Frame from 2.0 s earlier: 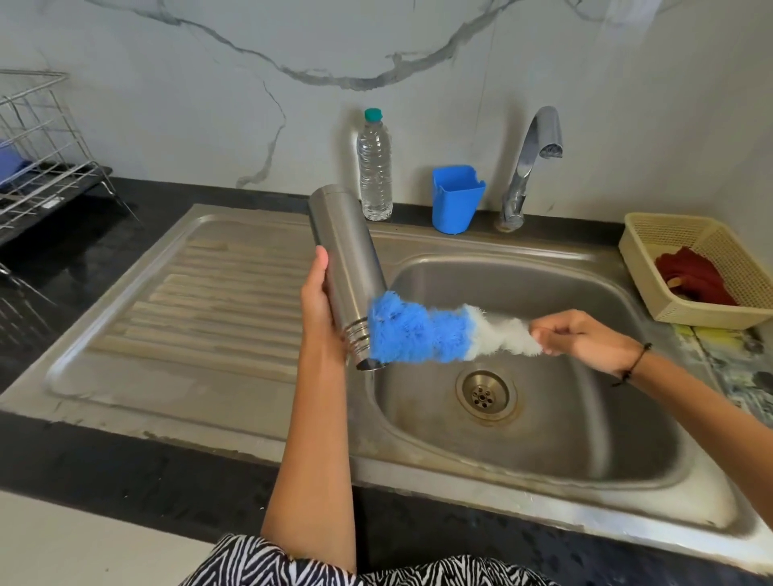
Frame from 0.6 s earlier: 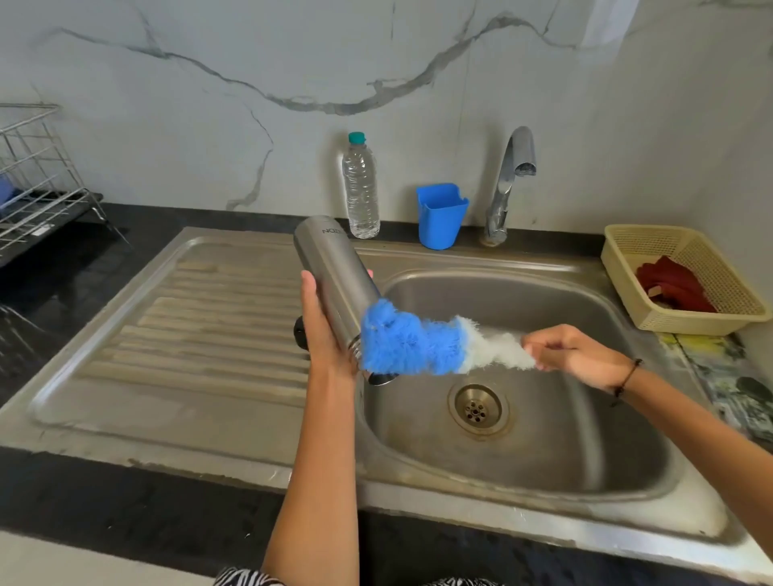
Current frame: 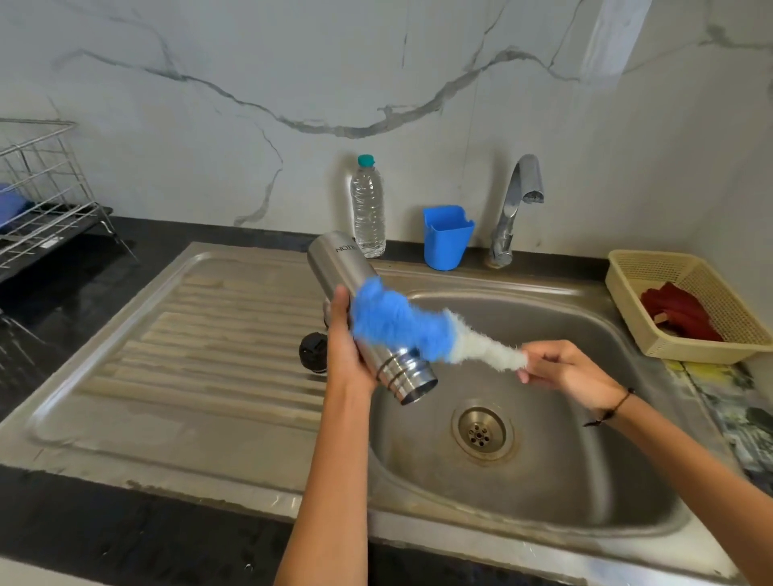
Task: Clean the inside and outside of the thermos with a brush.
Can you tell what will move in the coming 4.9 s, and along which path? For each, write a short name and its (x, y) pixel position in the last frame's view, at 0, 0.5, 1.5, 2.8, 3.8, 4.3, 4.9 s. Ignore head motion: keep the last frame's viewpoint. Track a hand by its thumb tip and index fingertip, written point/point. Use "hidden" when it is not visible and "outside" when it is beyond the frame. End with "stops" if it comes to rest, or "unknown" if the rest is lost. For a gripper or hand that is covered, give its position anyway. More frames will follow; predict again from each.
stainless steel thermos: (368, 317) (409, 318) (416, 321) (423, 352) (401, 337) (402, 334) (404, 331)
blue and white bottle brush: (466, 341) (474, 205) (483, 195) (494, 314) (499, 322) (482, 311) (489, 301)
left hand: (351, 286)/(380, 294) (426, 309)/(401, 287) (429, 312)/(399, 291) (453, 346)/(408, 307) (432, 341)/(385, 300) (434, 337)/(386, 299) (430, 328)/(379, 298)
right hand: (508, 358)/(523, 384) (519, 217)/(503, 204) (523, 185)/(518, 187) (574, 331)/(545, 306) (583, 346)/(556, 322) (562, 342)/(536, 325) (563, 339)/(537, 319)

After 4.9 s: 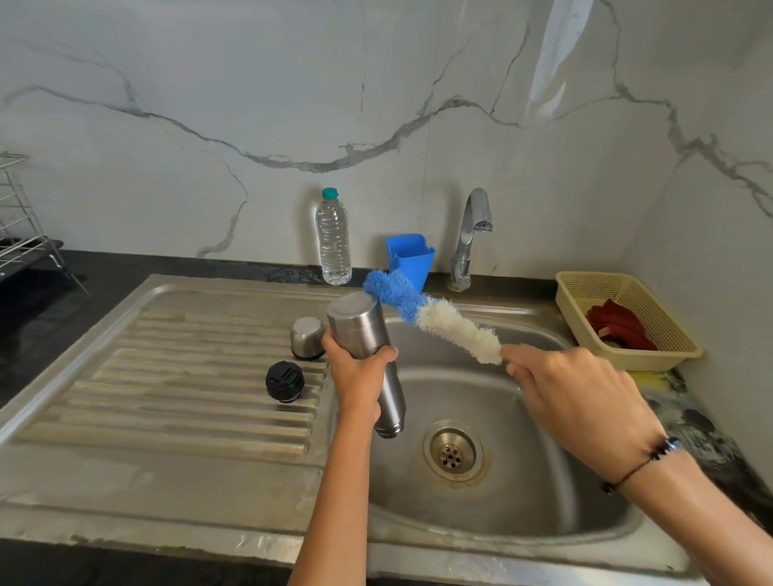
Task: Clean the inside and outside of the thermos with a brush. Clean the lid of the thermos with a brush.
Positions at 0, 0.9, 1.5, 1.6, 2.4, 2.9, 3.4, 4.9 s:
stainless steel thermos: (371, 355) (193, 359) (190, 412) (194, 412) (200, 424) (192, 426) stops
blue and white bottle brush: (447, 321) (341, 328) (314, 357) (316, 358) (331, 361) (368, 338) (454, 320) (433, 212)
black thermos stopper: (285, 381) (285, 381) (285, 381) (285, 381) (285, 381) (282, 377) (279, 374) (411, 345)
left hand: (396, 351)/(345, 324) (238, 351)/(151, 324) (231, 401)/(135, 380) (234, 401)/(136, 381) (248, 412)/(119, 393) (323, 344)/(315, 321) (316, 379)/(292, 357) (406, 335)/(399, 331)
right hand: (514, 353)/(491, 336) (406, 370)/(387, 353) (388, 389)/(368, 375) (389, 391)/(371, 375) (402, 395)/(382, 380) (434, 376)/(413, 358) (510, 362)/(492, 341) (465, 181)/(463, 195)

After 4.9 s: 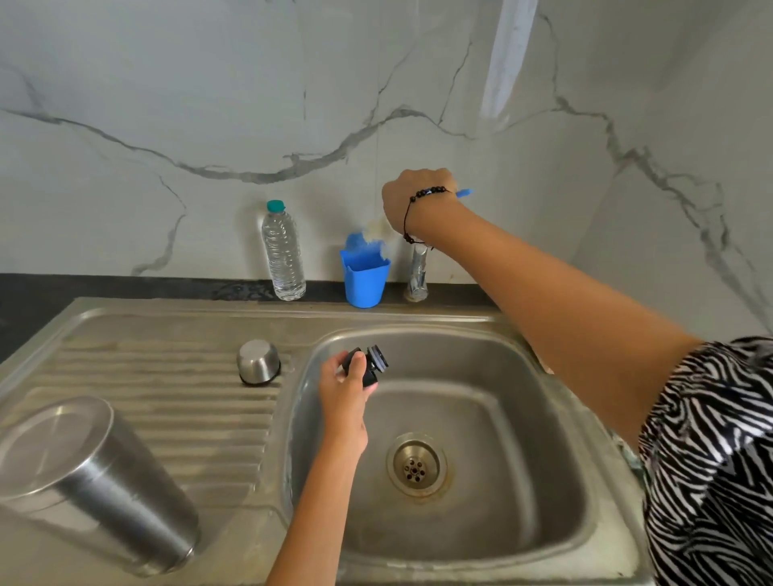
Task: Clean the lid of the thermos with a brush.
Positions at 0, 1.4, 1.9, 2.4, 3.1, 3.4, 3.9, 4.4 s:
blue and white bottle brush: (380, 230) (376, 404) (384, 396) (374, 379) (373, 385) (379, 380) (378, 394) (383, 403)
black thermos stopper: (366, 366) (298, 382) (283, 375) (306, 367) (294, 373) (308, 372) (319, 387) (305, 381)
left hand: (360, 357)/(352, 352) (283, 380)/(290, 362) (269, 374)/(268, 363) (307, 363)/(291, 347) (296, 365)/(285, 360) (306, 362)/(302, 353) (307, 372)/(311, 357) (307, 375)/(300, 362)
right hand: (411, 197)/(411, 211) (437, 446)/(413, 421) (442, 438)/(423, 418) (429, 422)/(406, 380) (439, 423)/(411, 378) (443, 416)/(415, 367) (447, 433)/(417, 383) (447, 441)/(423, 392)

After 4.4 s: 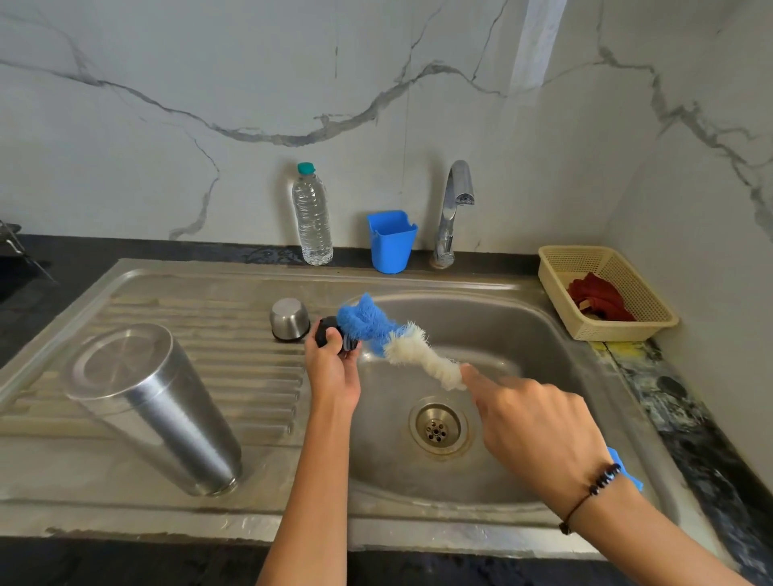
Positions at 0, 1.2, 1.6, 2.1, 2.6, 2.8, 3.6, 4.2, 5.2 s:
blue and white bottle brush: (414, 349) (416, 346) (418, 348) (420, 357) (397, 344) (416, 340) (401, 342) (404, 345) (408, 348)
black thermos stopper: (336, 336) (338, 323) (332, 328) (337, 326) (336, 334) (332, 316) (324, 322) (338, 332) (336, 331)
left hand: (338, 330)/(330, 319) (345, 331)/(328, 301) (346, 322)/(325, 309) (328, 325)/(331, 313) (325, 317)/(341, 310) (312, 314)/(335, 313) (313, 320)/(332, 306) (338, 309)/(348, 297) (318, 306)/(342, 297)
right hand: (476, 386)/(453, 340) (480, 384)/(452, 338) (481, 379)/(454, 340) (481, 393)/(457, 348) (465, 387)/(438, 339) (474, 378)/(452, 335) (471, 400)/(447, 362) (477, 401)/(455, 365) (480, 406)/(454, 367)

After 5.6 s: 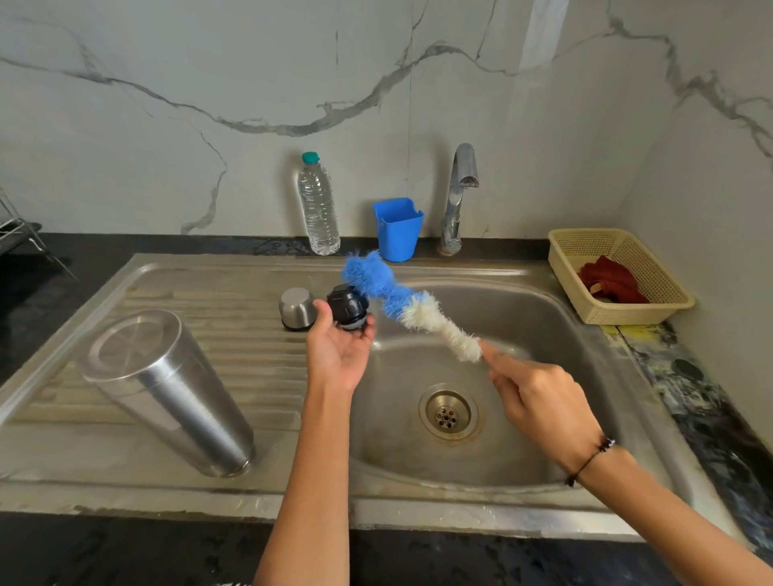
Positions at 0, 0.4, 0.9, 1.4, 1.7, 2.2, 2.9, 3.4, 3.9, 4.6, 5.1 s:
blue and white bottle brush: (430, 317) (419, 328) (419, 316) (393, 335) (406, 331) (404, 340) (385, 321) (370, 335) (371, 313) (408, 211) (400, 187)
black thermos stopper: (348, 306) (345, 312) (356, 306) (331, 321) (337, 309) (321, 309) (306, 314) (279, 334) (279, 340) (280, 349) (280, 349)
steel thermos cup lid: (297, 308) (297, 308) (297, 308) (297, 308) (297, 308) (297, 308) (297, 308) (297, 308) (297, 308) (342, 284) (379, 299)
left hand: (324, 297)/(350, 293) (338, 299)/(339, 283) (347, 298)/(348, 282) (334, 314)/(326, 291) (325, 303)/(333, 287) (311, 306)/(320, 294) (304, 304)/(316, 299) (291, 341)/(259, 324) (294, 315)/(254, 300) (356, 278)/(333, 272) (385, 294)/(376, 293)
right hand: (497, 373)/(475, 340) (488, 379)/(465, 349) (479, 371)/(456, 339) (462, 384)/(437, 362) (470, 377)/(462, 410) (468, 384)/(465, 415) (445, 360)/(439, 387) (427, 368)/(420, 395) (418, 351)/(411, 367) (465, 248)/(465, 235) (412, 149)/(415, 160)

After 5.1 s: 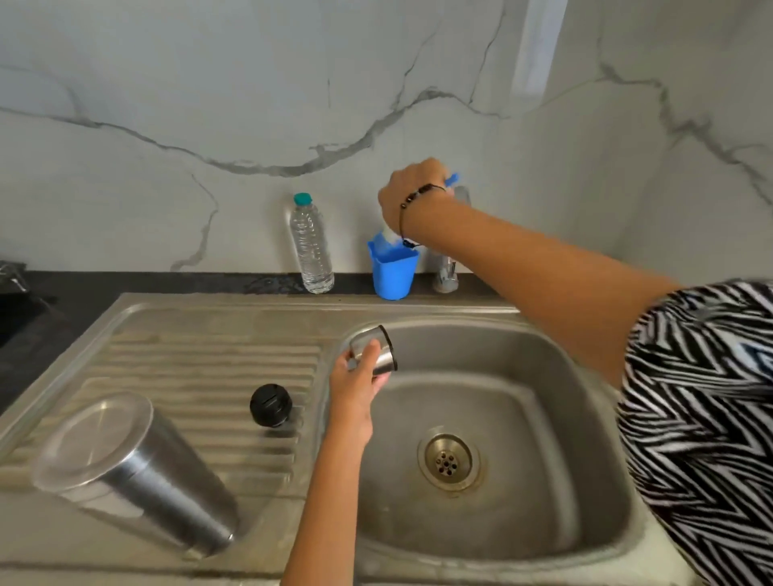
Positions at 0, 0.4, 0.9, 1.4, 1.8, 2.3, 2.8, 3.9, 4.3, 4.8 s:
blue and white bottle brush: (394, 236) (401, 244) (406, 231) (418, 221) (428, 241) (407, 370) (388, 389) (409, 365) (405, 391) (412, 372)
steel thermos cup lid: (373, 350) (377, 358) (370, 355) (367, 354) (340, 349) (314, 355) (308, 353) (328, 363) (325, 362) (339, 382)
left hand: (380, 345)/(371, 342) (381, 349)/(372, 346) (373, 347)/(365, 348) (371, 348)/(366, 348) (332, 343)/(340, 346) (310, 343)/(317, 352) (295, 349)/(312, 357) (318, 354)/(329, 357) (314, 350)/(326, 359) (331, 363)/(344, 380)
right hand: (405, 199)/(409, 208) (404, 213)/(408, 221) (418, 191)/(422, 200) (446, 181)/(450, 194) (501, 238)/(488, 239) (484, 396)/(467, 389) (464, 416)/(463, 431) (494, 368)/(491, 372) (475, 411)/(477, 433) (509, 341)/(496, 349)

